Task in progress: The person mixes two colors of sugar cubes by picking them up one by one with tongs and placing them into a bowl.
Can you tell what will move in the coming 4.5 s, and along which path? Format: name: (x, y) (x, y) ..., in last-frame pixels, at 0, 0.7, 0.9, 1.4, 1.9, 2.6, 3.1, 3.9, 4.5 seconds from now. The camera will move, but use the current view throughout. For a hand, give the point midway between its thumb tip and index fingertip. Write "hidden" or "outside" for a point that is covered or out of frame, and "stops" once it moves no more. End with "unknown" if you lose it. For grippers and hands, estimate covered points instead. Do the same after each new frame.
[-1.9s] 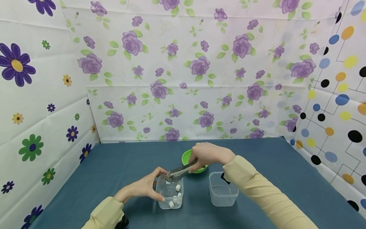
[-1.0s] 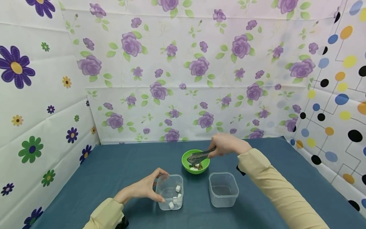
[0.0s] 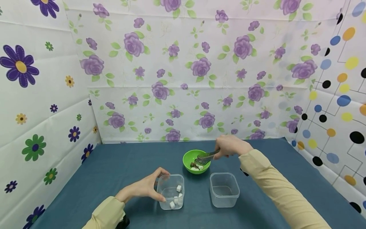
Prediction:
metal tongs: (207, 157) (198, 159) (190, 164) (180, 180) (175, 187) (173, 187) (175, 188) (176, 185) (183, 168)
white sugar cube: (176, 200) (176, 200) (176, 200) (176, 200) hidden hidden hidden hidden (175, 177)
right hand: (215, 158) (205, 161) (200, 164) (188, 178) (184, 185) (180, 184) (183, 183) (185, 180) (195, 165)

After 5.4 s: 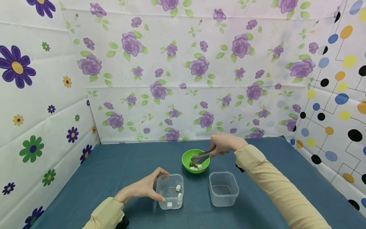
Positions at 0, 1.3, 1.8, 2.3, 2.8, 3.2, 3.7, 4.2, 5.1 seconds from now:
metal tongs: (203, 156) (195, 159) (186, 167) (178, 179) (174, 187) (175, 188) (174, 189) (176, 183) (182, 172)
white sugar cube: (169, 205) (169, 205) (169, 205) (169, 205) (169, 205) (169, 202) (168, 198) (168, 195) (170, 183)
right hand: (212, 155) (203, 159) (196, 165) (187, 177) (184, 183) (182, 186) (183, 185) (187, 179) (195, 169)

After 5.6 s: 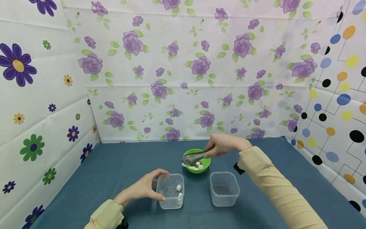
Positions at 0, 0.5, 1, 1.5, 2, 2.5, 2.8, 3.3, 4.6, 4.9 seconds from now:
metal tongs: (196, 156) (205, 156) (206, 156) (193, 162) (181, 174) (178, 181) (176, 183) stops
white sugar cube: (184, 165) (193, 163) (190, 166) stops
right hand: (202, 157) (214, 156) (214, 156) (203, 160) (191, 169) (183, 175) stops

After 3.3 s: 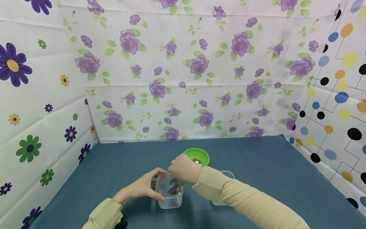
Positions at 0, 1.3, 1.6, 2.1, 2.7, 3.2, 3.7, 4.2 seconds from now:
metal tongs: (174, 184) (176, 184) (175, 184) (177, 178) (183, 166) (198, 151) (203, 153) (204, 156)
white sugar cube: hidden hidden hidden (171, 187) (172, 175) (191, 159) (193, 161) (194, 164)
right hand: (179, 177) (180, 175) (180, 176) (185, 173) (194, 165) (204, 152) (209, 156) (211, 158)

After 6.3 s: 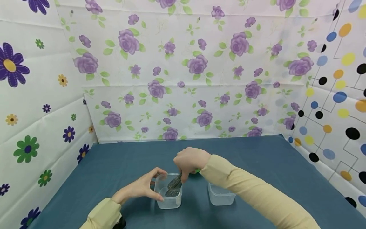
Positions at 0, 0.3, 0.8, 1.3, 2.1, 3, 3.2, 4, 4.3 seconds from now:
metal tongs: (175, 184) (175, 186) (176, 188) (173, 187) (176, 175) (199, 156) (201, 156) (201, 157) (195, 158)
white sugar cube: hidden hidden hidden hidden (170, 184) (193, 163) (196, 164) (193, 166) hidden
right hand: (184, 178) (182, 180) (181, 183) (182, 179) (188, 171) (206, 156) (208, 156) (208, 157) (204, 158)

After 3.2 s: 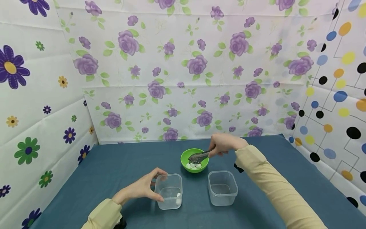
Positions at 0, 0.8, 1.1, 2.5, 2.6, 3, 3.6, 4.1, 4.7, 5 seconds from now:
metal tongs: (201, 156) (200, 157) (195, 158) (175, 186) (175, 186) (175, 187) (171, 186) (175, 179) (185, 163) (195, 155)
white sugar cube: (178, 195) (178, 195) (178, 195) hidden hidden hidden hidden (171, 191) (176, 174) (188, 163)
right hand: (208, 156) (208, 158) (204, 159) (180, 178) (179, 178) (179, 179) (180, 178) (185, 177) (193, 164) (201, 157)

